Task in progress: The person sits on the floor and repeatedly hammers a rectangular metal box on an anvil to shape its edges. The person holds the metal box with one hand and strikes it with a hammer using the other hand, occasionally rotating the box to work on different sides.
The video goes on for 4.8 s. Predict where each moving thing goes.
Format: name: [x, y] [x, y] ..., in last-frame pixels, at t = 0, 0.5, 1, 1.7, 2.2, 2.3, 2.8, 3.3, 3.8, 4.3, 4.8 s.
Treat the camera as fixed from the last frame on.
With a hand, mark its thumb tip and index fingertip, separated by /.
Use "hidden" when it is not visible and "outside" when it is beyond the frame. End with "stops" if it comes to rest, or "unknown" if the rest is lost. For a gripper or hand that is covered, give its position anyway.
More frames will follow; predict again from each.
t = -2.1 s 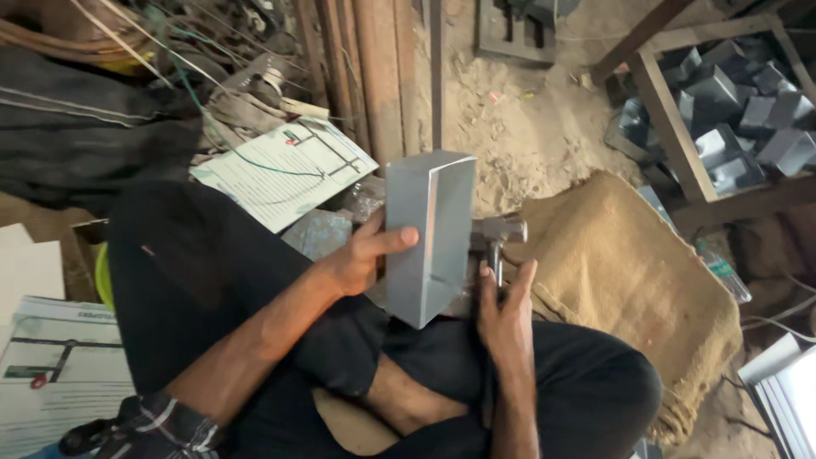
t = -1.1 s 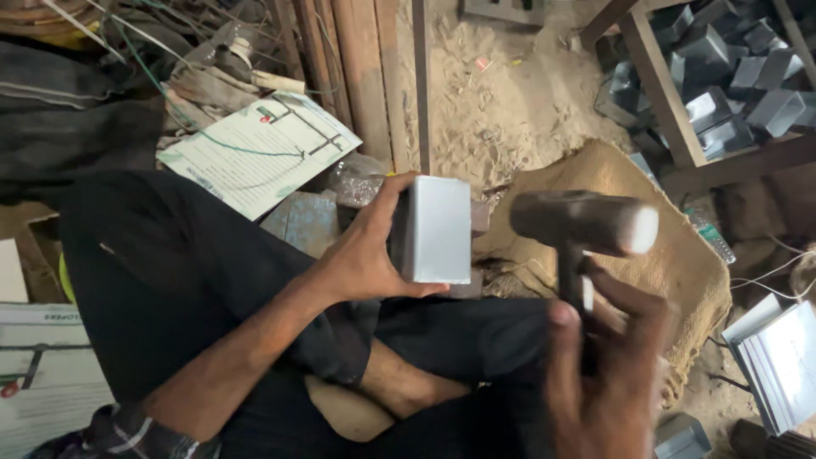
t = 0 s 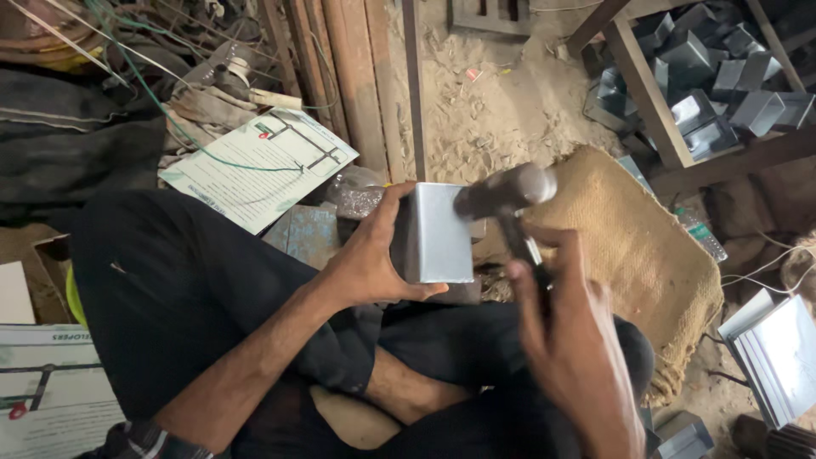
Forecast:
rectangular sheet metal box: [439, 233] [436, 233] [438, 233] [442, 234] [430, 236] [422, 229] [379, 209] [373, 228] [381, 259] [390, 221] [410, 220]
hammer with dark handle: [510, 215] [561, 180] [560, 130] [465, 170] [553, 215] [528, 228] [484, 242] stops
left hand: [442, 295]/[420, 185] [437, 292]/[419, 186] [439, 291]/[419, 185] [441, 290]/[417, 188] [420, 282]/[426, 218] [424, 260]/[433, 222] [365, 215]/[400, 180] [300, 175]/[401, 170] [314, 183]/[407, 191] [375, 244]/[387, 176] [433, 269]/[394, 170]
right hand: [513, 267]/[536, 238] [563, 247]/[591, 212] [573, 204]/[602, 169] [488, 221]/[506, 198] [549, 253]/[568, 222] [527, 259]/[539, 235] [485, 266]/[492, 249] [483, 258]/[499, 243] [481, 262]/[512, 248] [485, 259]/[497, 244] [479, 256]/[495, 238]

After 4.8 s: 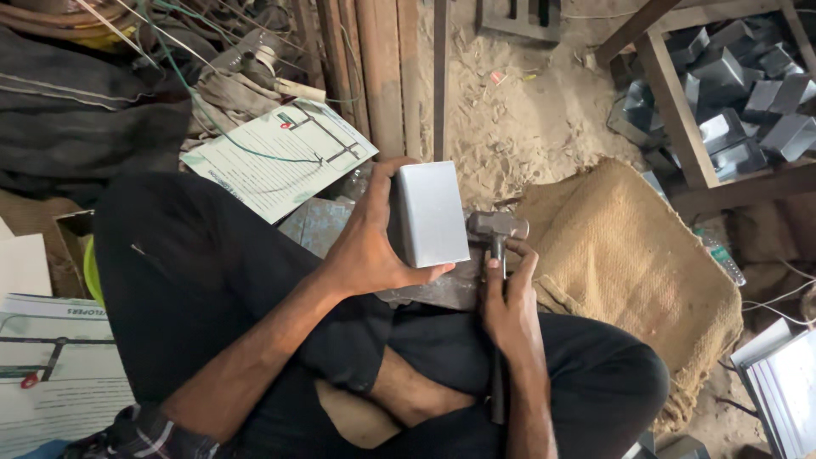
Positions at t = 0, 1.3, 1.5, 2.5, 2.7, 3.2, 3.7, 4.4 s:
rectangular sheet metal box: [428, 214] [425, 259] [406, 218] [424, 216] stops
hammer with dark handle: [497, 240] [500, 241] [501, 238] [519, 257] [514, 248] [536, 210] [501, 204] [637, 152]
left hand: [449, 265]/[414, 163] [415, 284]/[430, 185] [429, 279]/[406, 154] [440, 273]/[413, 163] stops
right hand: [495, 255]/[511, 238] [502, 261]/[506, 247] [504, 260]/[509, 243] [509, 322]/[531, 270] [506, 313]/[523, 262] [515, 276]/[539, 231] [509, 250]/[533, 203] [582, 226]/[631, 201]

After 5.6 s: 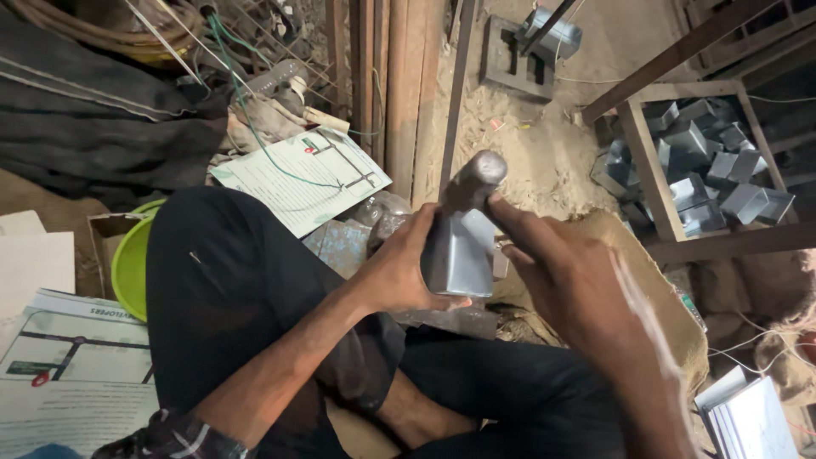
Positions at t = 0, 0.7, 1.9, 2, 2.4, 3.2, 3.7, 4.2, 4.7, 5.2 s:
rectangular sheet metal box: [460, 252] [465, 247] [434, 232] [433, 230] [435, 229] [437, 227] [497, 220] [488, 217] [488, 218] [431, 223]
hammer with dark handle: [483, 195] [557, 297] [531, 318] [535, 315] [615, 285] [545, 260] [571, 292] [586, 215] [547, 191] [581, 255]
left hand: [468, 304]/[444, 202] [466, 307]/[453, 203] [452, 280]/[481, 227] [453, 279]/[472, 218] [454, 261]/[474, 207] [455, 268]/[475, 211] [505, 249]/[467, 213] [495, 248]/[464, 226] [492, 245]/[471, 225] [477, 258]/[471, 193]
right hand: [506, 255]/[498, 198] [545, 340]/[573, 303] [514, 347]/[539, 317] [516, 349]/[543, 316] [578, 348]/[611, 303] [528, 316]/[550, 264] [557, 349]/[590, 303] [558, 294]/[579, 232] [535, 269]/[543, 212] [568, 311]/[597, 261]

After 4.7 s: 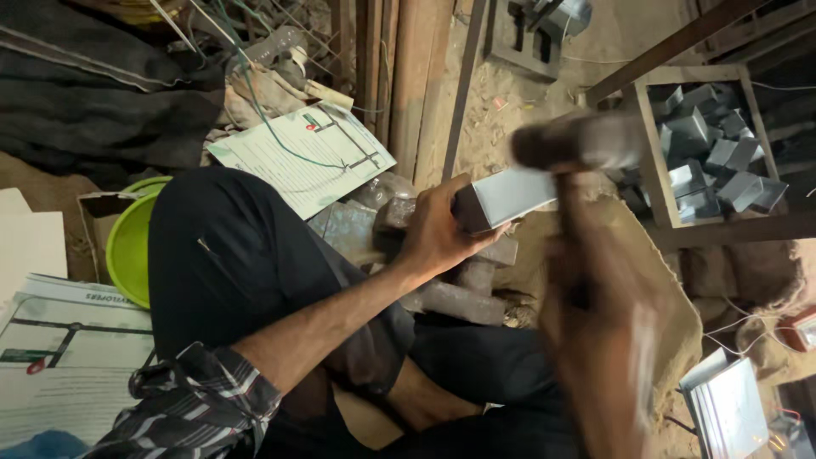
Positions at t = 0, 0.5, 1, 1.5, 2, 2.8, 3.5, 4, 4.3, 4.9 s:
rectangular sheet metal box: [504, 199] [445, 202] [427, 201] [425, 199] [428, 193] [506, 199] [504, 185] [502, 194] stops
hammer with dark handle: [575, 170] [603, 236] [569, 226] [540, 193] [543, 227] [536, 287] [537, 287] [583, 265] [688, 243] [668, 261]
left hand: [507, 226]/[486, 205] [490, 239]/[487, 172] [457, 227]/[465, 186] [448, 220]/[463, 187] [467, 246]/[470, 174] [497, 256]/[489, 156] [513, 243]/[475, 155] [504, 251]/[490, 156] [503, 246]/[489, 154] [504, 247]/[485, 151]
right hand: [558, 249]/[570, 191] [586, 293]/[619, 243] [544, 287]/[565, 237] [535, 241]/[549, 195] [529, 269]/[552, 234] [524, 316]/[543, 289] [520, 315]/[542, 288] [575, 318]/[597, 279] [641, 304]/[677, 265] [637, 325]/[679, 273]

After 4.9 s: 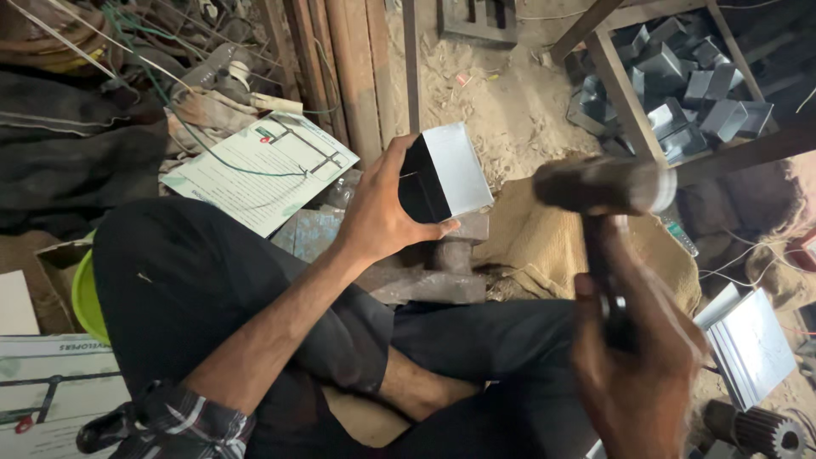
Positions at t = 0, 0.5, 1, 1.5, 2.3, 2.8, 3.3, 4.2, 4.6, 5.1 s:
rectangular sheet metal box: [445, 173] [442, 174] [435, 175] [442, 177] [445, 197] [442, 196] [439, 194] [445, 193] [443, 191] [446, 176]
hammer with dark handle: [602, 212] [545, 218] [496, 200] [527, 191] [689, 73] [595, 101] [669, 32] [547, 79] [540, 151] [519, 274]
left hand: [458, 227]/[420, 136] [453, 225]/[418, 137] [457, 230]/[418, 136] [451, 226]/[421, 140] [438, 249]/[430, 155] [436, 250]/[423, 150] [429, 244]/[420, 144] [431, 246]/[424, 143] [431, 248]/[429, 149] [437, 222]/[465, 169]
right hand: [585, 280]/[613, 221] [541, 274]/[557, 220] [496, 267]/[502, 202] [521, 262]/[533, 198] [647, 163]/[681, 115] [596, 183]/[605, 122] [627, 142]/[656, 71] [541, 166]/[552, 99] [542, 207]/[565, 147] [503, 296]/[502, 284]

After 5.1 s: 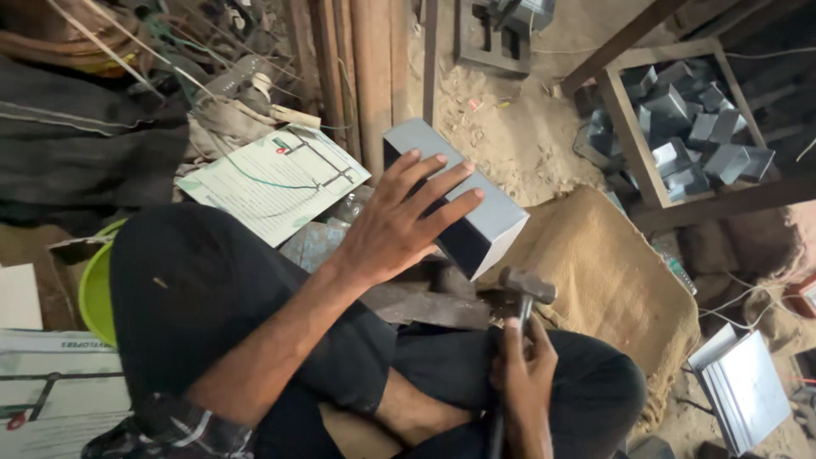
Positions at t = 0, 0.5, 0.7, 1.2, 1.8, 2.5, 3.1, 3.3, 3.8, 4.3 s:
rectangular sheet metal box: [459, 200] [462, 212] [444, 182] [429, 183] [448, 190] [451, 192] [452, 192] [452, 193] [449, 192] [442, 188]
hammer with dark handle: [525, 298] [518, 292] [520, 295] [522, 295] [521, 291] [538, 234] [551, 224] [527, 214] [488, 187] [459, 190]
left hand: [447, 244]/[479, 196] [452, 261]/[452, 169] [459, 228]/[409, 139] [450, 209]/[403, 147] [456, 235]/[420, 162] [456, 241]/[422, 166] [456, 241]/[422, 165] [457, 243]/[422, 161] [453, 246]/[422, 163] [448, 242]/[420, 158]
right hand: [509, 321]/[508, 307] [501, 316]/[507, 302] [503, 318]/[507, 304] [505, 317]/[512, 303] [511, 322]/[521, 300] [559, 296]/[582, 241] [535, 292]/[554, 241] [523, 289]/[536, 226] [485, 257]/[488, 195] [477, 245]/[480, 186]

